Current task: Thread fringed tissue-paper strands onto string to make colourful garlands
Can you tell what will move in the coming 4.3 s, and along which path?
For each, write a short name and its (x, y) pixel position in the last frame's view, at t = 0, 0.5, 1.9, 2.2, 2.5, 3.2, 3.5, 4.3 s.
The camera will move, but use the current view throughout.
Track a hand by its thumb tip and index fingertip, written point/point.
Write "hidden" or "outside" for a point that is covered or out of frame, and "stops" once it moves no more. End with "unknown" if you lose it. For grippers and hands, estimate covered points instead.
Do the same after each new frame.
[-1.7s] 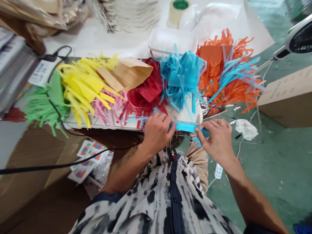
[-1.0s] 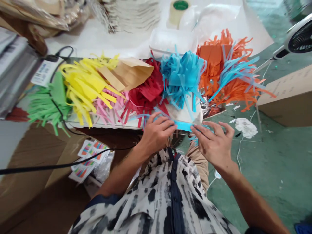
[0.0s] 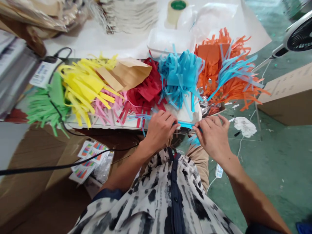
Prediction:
blue tissue-paper tassel: (185, 125) (185, 125) (188, 124) (188, 124) (187, 124) (185, 124) (185, 124) (185, 143)
left hand: (179, 124)/(175, 124) (177, 122)/(171, 121) (184, 124)/(184, 124) (186, 124)/(183, 123) (184, 122)/(182, 122) (176, 120)/(176, 119) (177, 129)/(185, 124) (185, 148)/(185, 141)
right hand: (194, 126)/(197, 127) (195, 124)/(197, 127) (193, 128)/(192, 126) (191, 126)/(193, 124) (192, 125)/(193, 125) (196, 125)/(197, 125) (193, 131)/(187, 127) (192, 141)/(186, 140)

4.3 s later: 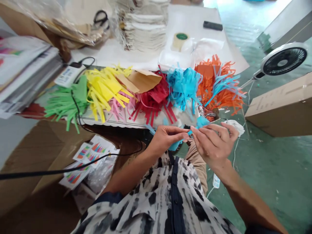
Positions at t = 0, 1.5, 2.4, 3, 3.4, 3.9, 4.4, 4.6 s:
blue tissue-paper tassel: (190, 133) (164, 121) (163, 127) (165, 135) (166, 135) (169, 134) (173, 136) (177, 141)
left hand: (191, 136)/(190, 133) (173, 108)/(170, 108) (175, 118)/(174, 119) (182, 132)/(182, 130) (183, 129)/(183, 129) (185, 132)/(183, 125) (187, 132)/(185, 130) (188, 133)/(187, 140)
right hand: (195, 132)/(191, 130) (182, 68)/(182, 67) (176, 118)/(176, 116) (182, 128)/(183, 130) (186, 128)/(186, 130) (188, 126)/(190, 127) (189, 127)/(190, 129) (189, 128)/(190, 130)

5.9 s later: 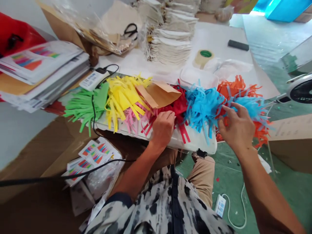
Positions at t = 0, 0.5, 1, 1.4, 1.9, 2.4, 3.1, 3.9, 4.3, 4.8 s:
red tissue-paper tassel: hidden (176, 113) (173, 113) (170, 115) (171, 114) (175, 116) (172, 103) (168, 156) (213, 204) (222, 209)
brown paper envelope: (160, 95) (160, 95) (160, 95) (158, 93) (157, 79) (154, 79) stops
left hand: (174, 117)/(175, 113) (173, 113)/(175, 113) (165, 105)/(168, 104) (153, 108)/(150, 91) (155, 86)/(157, 77) (172, 116)/(174, 116) (169, 84)/(172, 83) unknown
right hand: (218, 116)/(218, 107) (183, 113)/(180, 109) (182, 111)/(180, 112) (183, 113)/(179, 113) (182, 117)/(178, 114) (180, 115)/(177, 113) (191, 103)/(187, 89) (237, 120)/(220, 89) (230, 190)/(219, 172) (234, 192)/(225, 186)

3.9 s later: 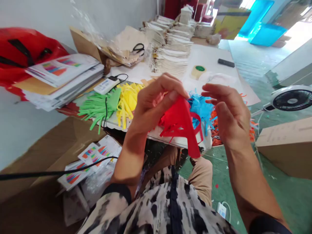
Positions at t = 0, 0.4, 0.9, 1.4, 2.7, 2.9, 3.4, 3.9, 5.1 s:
red tissue-paper tassel: (179, 119) (206, 155) (213, 166) (207, 182) (206, 145) (203, 143) (200, 141) (198, 140) (197, 139)
left hand: (183, 95)/(187, 97) (215, 142)/(214, 132) (228, 156)/(221, 140) (211, 194)/(201, 181) (196, 152)/(202, 148) (196, 152)/(200, 148) (192, 138)/(190, 140) (192, 137)/(190, 134) (186, 138)/(184, 139)
right hand: (216, 103)/(207, 87) (215, 145)/(210, 140) (221, 157)/(216, 158) (231, 186)/(229, 159) (218, 154)/(216, 138) (206, 159)/(202, 151) (206, 140)/(213, 148) (203, 138)/(212, 146) (212, 155)/(208, 147)

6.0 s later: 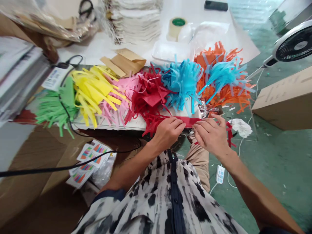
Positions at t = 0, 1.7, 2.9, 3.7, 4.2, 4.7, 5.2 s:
red tissue-paper tassel: (189, 122) (187, 125) (183, 129) (178, 128) (186, 129) stops
left hand: (184, 129)/(186, 124) (174, 130)/(178, 130) (175, 126)/(170, 128) (163, 127)/(166, 129) (181, 128)/(181, 130) (178, 125)/(175, 126) (176, 134)/(184, 129)
right hand: (196, 129)/(190, 127) (206, 133)/(195, 129) (192, 129)/(196, 132) (198, 137)/(189, 132) (193, 132)/(192, 131) (192, 128)/(194, 129) (193, 135)/(185, 130)

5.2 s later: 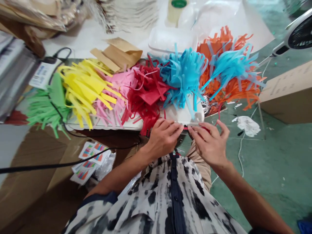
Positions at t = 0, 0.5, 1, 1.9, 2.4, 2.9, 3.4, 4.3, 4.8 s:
red tissue-paper tassel: (186, 128) (187, 134) (174, 155) (152, 131) (151, 127) (149, 132) (144, 131) (152, 141) (157, 147)
left hand: (178, 134)/(186, 129) (186, 139)/(189, 136) (191, 144)/(183, 137) (163, 115)/(161, 109) (160, 107)/(160, 110) (160, 110)/(160, 112) (155, 108)/(156, 111) (168, 137)/(169, 138) (172, 144)/(173, 145)
right hand: (196, 136)/(187, 130) (198, 137)/(189, 135) (195, 124)/(192, 128) (186, 37)/(184, 40) (184, 48)/(184, 48) (180, 53)/(179, 52) (178, 29)/(179, 32) (172, 133)/(172, 133) (177, 139)/(176, 137)

